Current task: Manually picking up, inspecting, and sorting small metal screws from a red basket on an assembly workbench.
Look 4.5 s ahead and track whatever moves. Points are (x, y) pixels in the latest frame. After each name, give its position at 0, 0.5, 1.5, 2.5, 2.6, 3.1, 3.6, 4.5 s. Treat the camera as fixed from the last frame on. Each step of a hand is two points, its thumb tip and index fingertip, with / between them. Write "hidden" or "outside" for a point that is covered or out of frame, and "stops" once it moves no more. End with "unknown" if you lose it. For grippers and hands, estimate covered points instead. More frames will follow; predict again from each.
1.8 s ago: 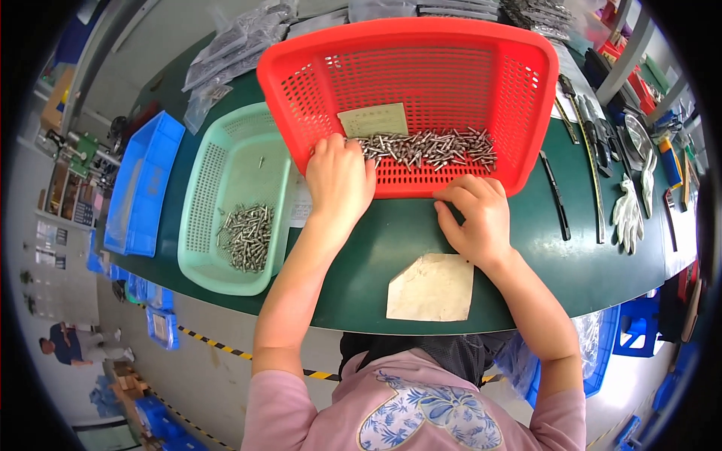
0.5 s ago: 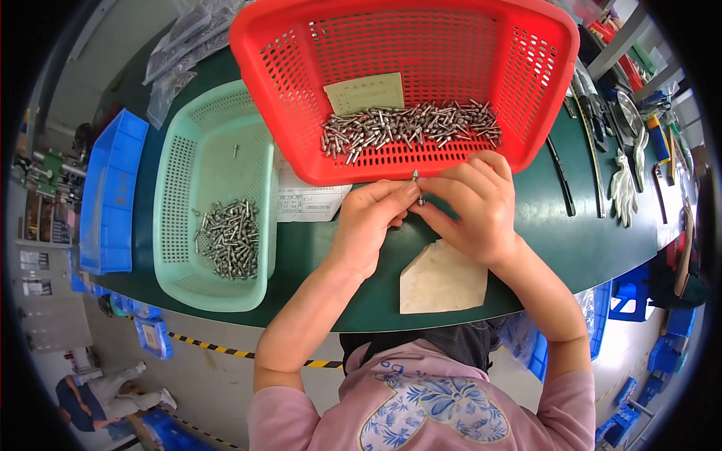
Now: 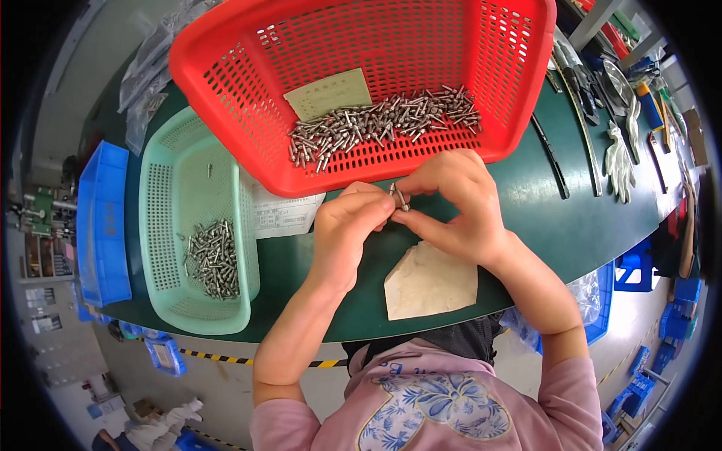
small bunch of metal screws: (399, 197) (405, 207) (403, 215) (401, 221) (401, 223) (395, 224) (394, 227) hidden
left hand: (386, 202)/(400, 202) (407, 218)/(407, 221) (398, 228)/(390, 215) (394, 226)/(384, 210) (387, 224)/(381, 209) (370, 206)/(389, 213) (369, 204)/(396, 211) (200, 262)/(195, 258)
right hand: (409, 211)/(411, 194) (415, 216)/(402, 195) (414, 223)/(411, 204) (411, 234)/(410, 212) (409, 238)/(407, 213) (407, 239)/(402, 209) (406, 241)/(401, 211) (421, 207)/(416, 194)

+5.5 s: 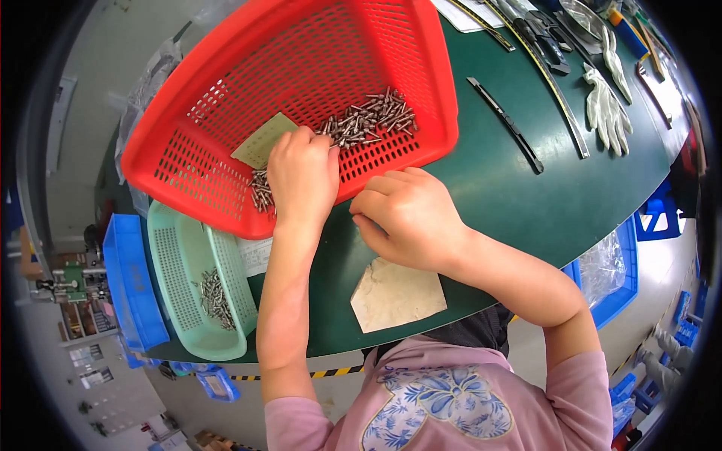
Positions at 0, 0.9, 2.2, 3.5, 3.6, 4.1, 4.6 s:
small bunch of metal screws: hidden (346, 239) (356, 235) hidden hidden (406, 151) (392, 149)
left hand: (333, 150)/(326, 150) (336, 231)/(346, 219) (341, 220)/(340, 199) (388, 193)/(394, 195) (395, 184)/(396, 194) (347, 131)/(342, 135) (347, 98)/(339, 93)
right hand: (369, 219)/(367, 212) (359, 230)/(359, 221) (362, 244)/(350, 216) (393, 209)/(368, 180) (401, 198)/(372, 172) (397, 157)/(380, 138) (388, 156)/(376, 136)

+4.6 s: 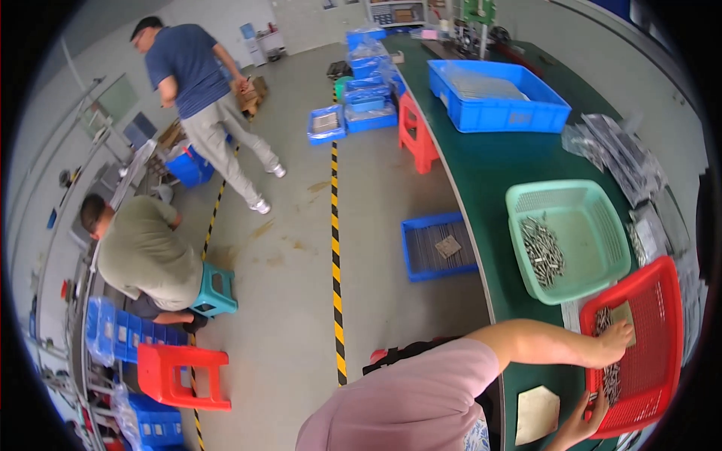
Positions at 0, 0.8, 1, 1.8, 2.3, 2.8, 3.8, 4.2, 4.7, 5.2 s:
small bunch of metal screws: (592, 398) hidden hidden hidden hidden hidden (574, 395) (576, 395) (579, 399) (582, 400)
left hand: (610, 356)/(612, 349) (598, 390)/(593, 391) (598, 390)/(589, 396) (596, 387)/(591, 391) (593, 393)/(587, 390) (583, 391)/(575, 395) (578, 389)/(569, 398) (588, 379)/(572, 400) (593, 363)/(584, 389) (585, 367)/(588, 372)
right hand: (590, 396)/(601, 388) (595, 394)/(606, 390) (596, 394)/(606, 392) (597, 393)/(605, 392) (597, 395)/(606, 391) (573, 393)/(594, 382) (569, 392)/(588, 384) (569, 392)/(589, 386) (569, 396)/(594, 388) (574, 396)/(594, 390)

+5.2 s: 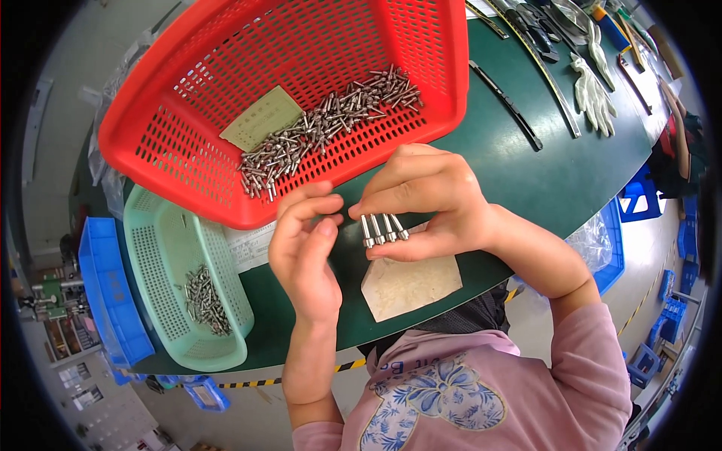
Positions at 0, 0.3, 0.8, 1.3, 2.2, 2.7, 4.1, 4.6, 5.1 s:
small bunch of metal screws: (384, 230) (388, 247) (384, 261) (382, 259) (383, 258) (385, 256) (383, 247) stops
left hand: (327, 222)/(340, 198) (369, 243)/(383, 221) (382, 257)/(395, 224) (377, 253)/(391, 222) (377, 251)/(391, 220) (374, 249)/(394, 219) (389, 253)/(404, 251) (392, 258)/(413, 243) (394, 258)/(414, 242)
right hand: (376, 250)/(363, 214) (379, 268)/(366, 239) (383, 285)/(357, 254) (381, 280)/(353, 248) (380, 277)/(354, 247) (383, 276)/(357, 246) (373, 250)/(360, 223) (377, 248)/(359, 213) (382, 248)/(360, 214)

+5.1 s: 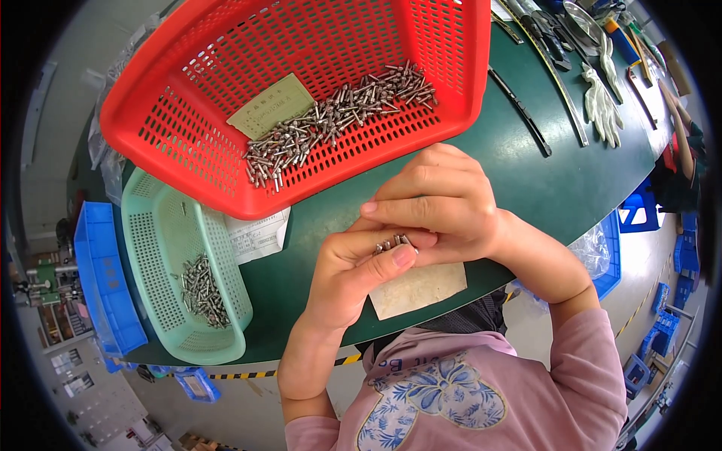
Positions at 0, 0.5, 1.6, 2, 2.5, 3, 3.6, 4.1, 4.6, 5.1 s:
small bunch of metal screws: (391, 244) (378, 236) (392, 228) (317, 204) hidden hidden hidden hidden hidden hidden
small bunch of metal screws: hidden hidden hidden hidden hidden hidden (278, 173) (374, 202) (373, 209) (379, 201)
left hand: (405, 255)/(425, 240) (365, 213)/(371, 194) (378, 206)/(377, 194) (297, 213)/(297, 185) (209, 289)/(188, 274) (283, 173)/(268, 182) (285, 173)/(275, 180) (366, 198)/(375, 200) (363, 195)/(376, 195) (313, 146)/(294, 154)
right hand: (392, 244)/(374, 209) (386, 223)/(388, 201) (404, 221)/(405, 211) (407, 188)/(401, 186) (393, 201)/(392, 199) (389, 215)/(392, 209) (383, 216)/(379, 205) (383, 216)/(374, 189) (382, 219)/(376, 191) (380, 215)/(382, 188)

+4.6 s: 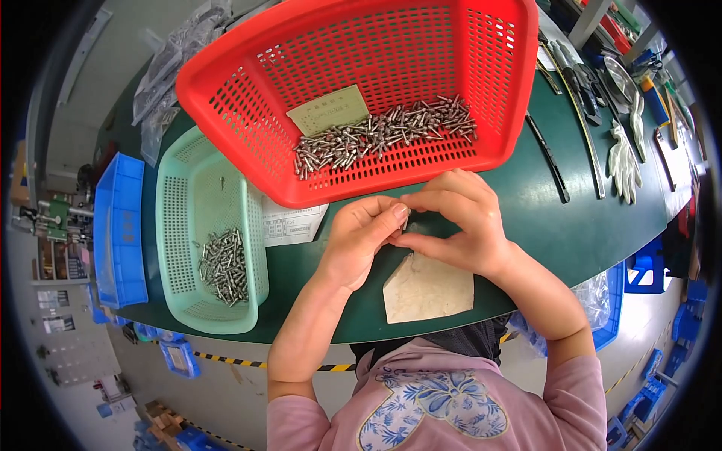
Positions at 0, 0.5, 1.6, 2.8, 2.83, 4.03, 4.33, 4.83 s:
small bunch of metal screws: (404, 220) (412, 214) hidden (409, 217) (407, 219) (427, 259) (438, 269) (409, 228)
left hand: (398, 206)/(408, 209) (358, 154)/(339, 158) (383, 209)/(376, 198) (404, 222)/(416, 218) (406, 225)/(418, 220) (429, 247)/(437, 230) (431, 251)/(444, 239) (418, 233)/(429, 231)
right hand: (410, 230)/(411, 204) (409, 227)/(417, 202) (388, 205)/(394, 214) (412, 232)/(401, 197) (412, 232)/(400, 199) (421, 231)/(417, 181) (422, 236)/(420, 180) (412, 239)/(401, 202)

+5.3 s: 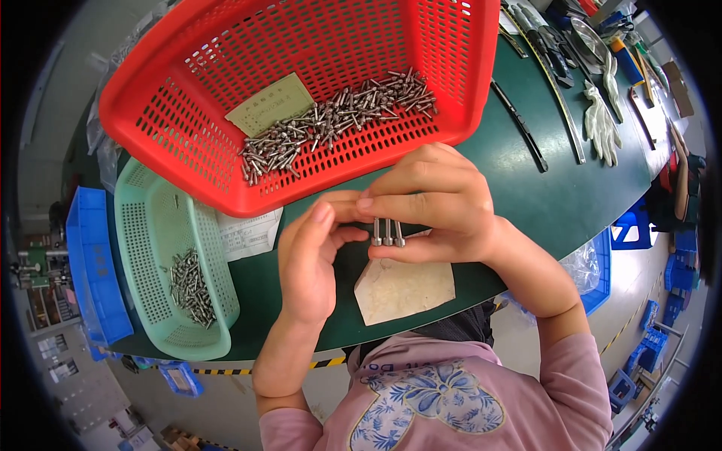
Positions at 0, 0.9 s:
small bunch of metal screws: (387, 233) (393, 260)
left hand: (329, 208)/(371, 211) (391, 253)/(398, 235)
right hand: (377, 246)/(367, 205) (380, 284)/(369, 242)

